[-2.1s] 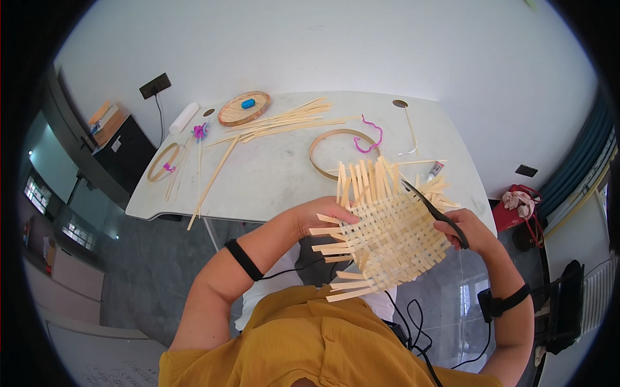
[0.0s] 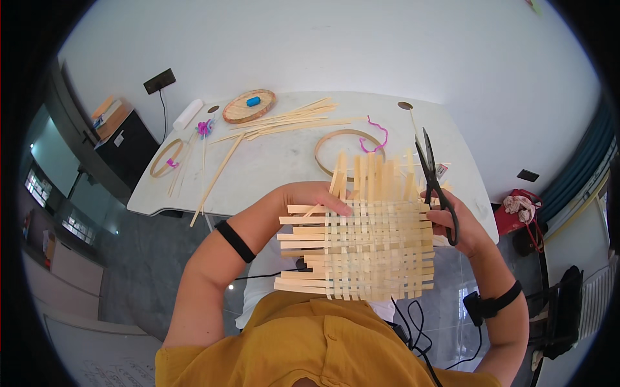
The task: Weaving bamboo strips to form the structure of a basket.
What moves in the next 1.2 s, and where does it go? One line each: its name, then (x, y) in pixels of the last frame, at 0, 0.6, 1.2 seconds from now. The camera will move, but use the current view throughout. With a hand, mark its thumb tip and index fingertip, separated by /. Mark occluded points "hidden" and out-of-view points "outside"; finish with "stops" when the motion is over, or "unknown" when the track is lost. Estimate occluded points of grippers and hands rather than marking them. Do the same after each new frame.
woven bamboo mat: (376, 249) (388, 221) (364, 190)
black scissors: (434, 184) (448, 186) (436, 180)
left hand: (350, 214)/(362, 208) (297, 154)/(357, 171) (346, 205)/(348, 180)
right hand: (428, 212)/(423, 198) (435, 202)/(427, 193) (424, 191)/(420, 185)

